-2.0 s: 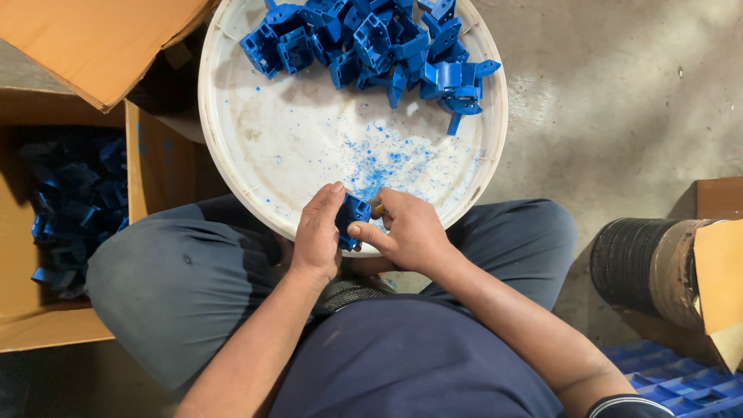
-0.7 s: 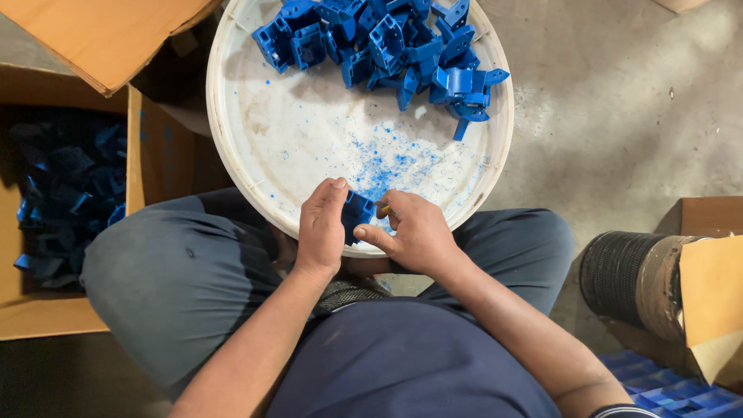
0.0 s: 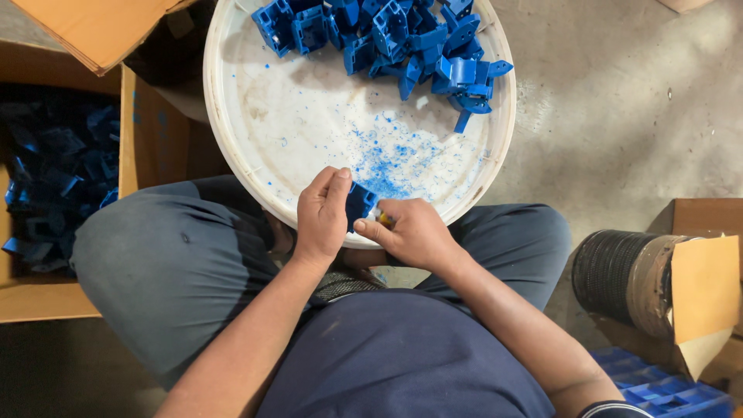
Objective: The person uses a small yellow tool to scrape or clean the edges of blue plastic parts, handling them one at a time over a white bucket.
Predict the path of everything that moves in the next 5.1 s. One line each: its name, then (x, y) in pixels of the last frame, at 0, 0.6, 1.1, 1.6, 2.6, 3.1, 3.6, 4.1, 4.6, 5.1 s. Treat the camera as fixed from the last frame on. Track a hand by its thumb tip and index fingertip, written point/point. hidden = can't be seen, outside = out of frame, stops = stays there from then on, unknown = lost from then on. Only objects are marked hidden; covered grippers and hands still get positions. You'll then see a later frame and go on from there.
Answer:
yellow utility knife: (382, 217) (381, 204) (382, 207) (382, 204) (382, 213) (383, 198) (379, 201) (378, 204) stops
left hand: (344, 172)/(349, 196) (349, 174)/(353, 192) (341, 171)/(348, 190) (346, 175)/(349, 189) (353, 190)/(352, 187) (350, 173)/(353, 188) stops
right hand: (357, 227)/(386, 226) (354, 222)/(384, 206) (357, 218)/(383, 211) (357, 218)/(379, 211) (356, 213)/(388, 224) (355, 230)/(381, 202) (350, 244)/(378, 202) (347, 252)/(382, 208) (347, 245)/(383, 213) (346, 242)/(382, 211)

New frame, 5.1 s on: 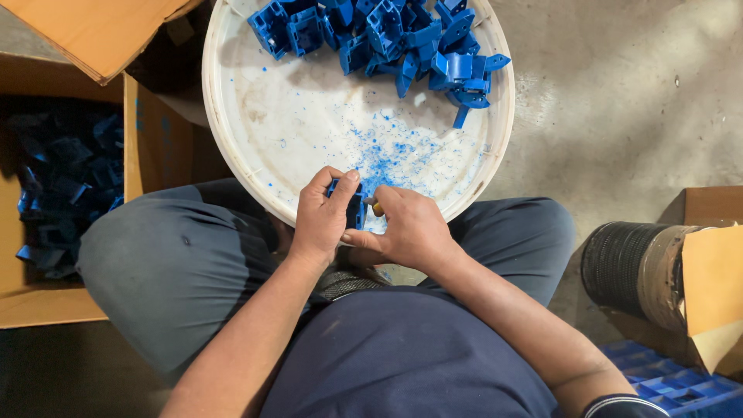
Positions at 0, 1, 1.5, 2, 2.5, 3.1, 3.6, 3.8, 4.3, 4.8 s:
blue plastic part: (354, 206) (352, 205) (350, 205) (349, 202) (348, 199) (343, 193) (347, 192) (347, 192) (345, 191) (352, 208)
yellow utility knife: (377, 208) (373, 207) (371, 208) (371, 210) (367, 212) (378, 207) (376, 207) (377, 209) (376, 211) (366, 182)
left hand: (354, 174)/(353, 190) (351, 173)/(352, 188) (349, 172)/(350, 187) (347, 169)/(349, 185) (342, 165)/(342, 184) (321, 167)/(328, 178) (323, 172)/(330, 177) (323, 171)/(331, 177) (321, 169)/(329, 176) (341, 171)/(344, 187)
right hand: (346, 241)/(381, 209) (343, 241)/(374, 206) (342, 245)/(375, 207) (339, 244)/(376, 212) (340, 237)/(375, 217) (352, 220)/(383, 222) (353, 214)/(379, 218) (353, 212)/(379, 219) (360, 211)/(377, 220) (368, 179)/(377, 178)

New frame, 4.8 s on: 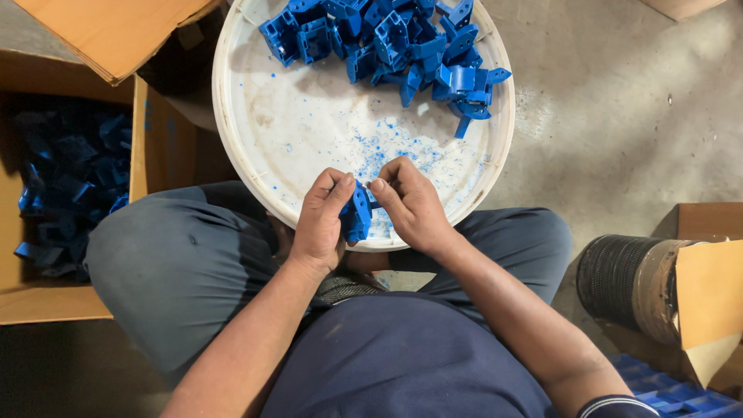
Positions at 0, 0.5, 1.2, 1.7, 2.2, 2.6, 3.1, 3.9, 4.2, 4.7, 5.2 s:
blue plastic part: (356, 212) (355, 213) (350, 203) (350, 203) (351, 204) (352, 206) (354, 212) (354, 212) (353, 209) (365, 195) (329, 198)
yellow utility knife: (371, 187) (375, 196) (379, 208) (377, 208) (374, 212) (383, 212) (406, 212) (378, 229) (390, 216) (395, 229) (386, 241)
left hand: (347, 175)/(350, 191) (348, 176)/(346, 191) (346, 173)/(339, 185) (346, 174)/(337, 188) (351, 175)/(338, 190) (357, 175)/(342, 191) (367, 185)/(352, 194) (359, 183)/(351, 192) (355, 181)/(349, 191) (344, 179)/(353, 192) (316, 178)/(315, 178)
right hand: (374, 185)/(382, 184) (373, 209)/(381, 207) (355, 233)/(374, 207) (354, 229)/(373, 205) (354, 228)/(369, 210) (353, 238)/(373, 208) (358, 245)/(383, 231) (351, 248)/(381, 229) (359, 235)/(380, 221) (373, 209)/(370, 215) (380, 236)/(357, 231)

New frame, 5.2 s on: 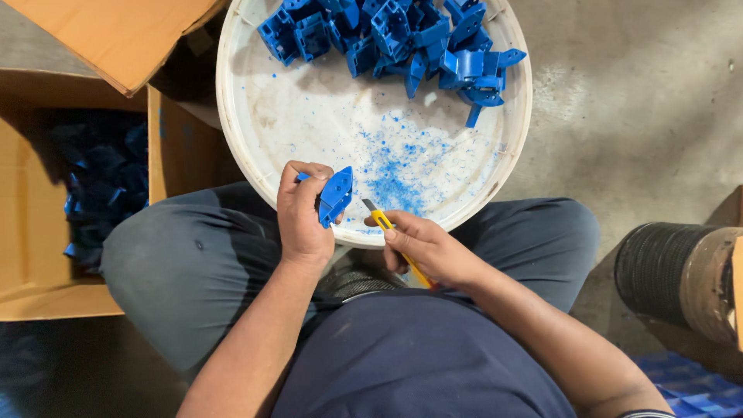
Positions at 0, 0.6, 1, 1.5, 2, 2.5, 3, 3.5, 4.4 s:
blue plastic part: (333, 195) (346, 202) (345, 201) (348, 202) (349, 200) (347, 199) (344, 199) (349, 199) (348, 208)
yellow utility knife: (392, 236) (369, 228) (376, 215) (367, 216) (373, 217) (368, 215) (361, 227) (379, 202) (362, 229)
left hand: (319, 176)/(318, 176) (336, 185)/(331, 188) (333, 183)/(329, 186) (337, 183)/(333, 187) (336, 184)/(332, 186) (333, 181)/(327, 186) (333, 184)/(327, 182) (340, 185)/(336, 169) (341, 188)/(336, 192)
right hand: (386, 231)/(364, 227) (369, 235)/(358, 240) (380, 225)/(366, 217) (372, 229)/(369, 213) (377, 229)/(373, 216) (374, 228)/(377, 217) (366, 238)/(359, 223) (388, 211)/(370, 210) (366, 236)/(373, 248)

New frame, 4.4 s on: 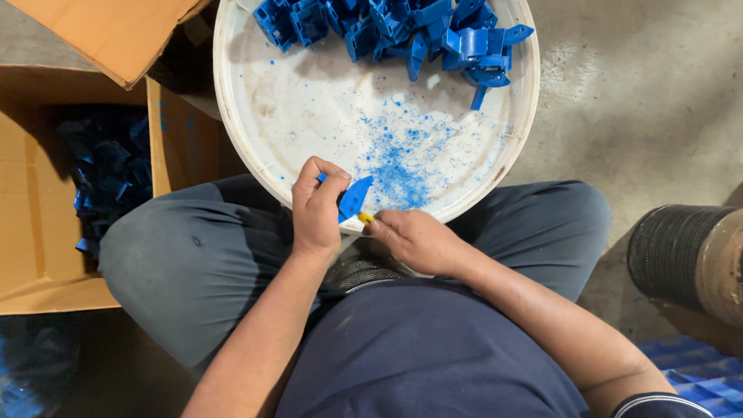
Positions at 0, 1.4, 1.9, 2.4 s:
right hand: (371, 225)/(379, 237) (374, 229)/(371, 213) (375, 226)/(375, 211) (372, 230)/(370, 215)

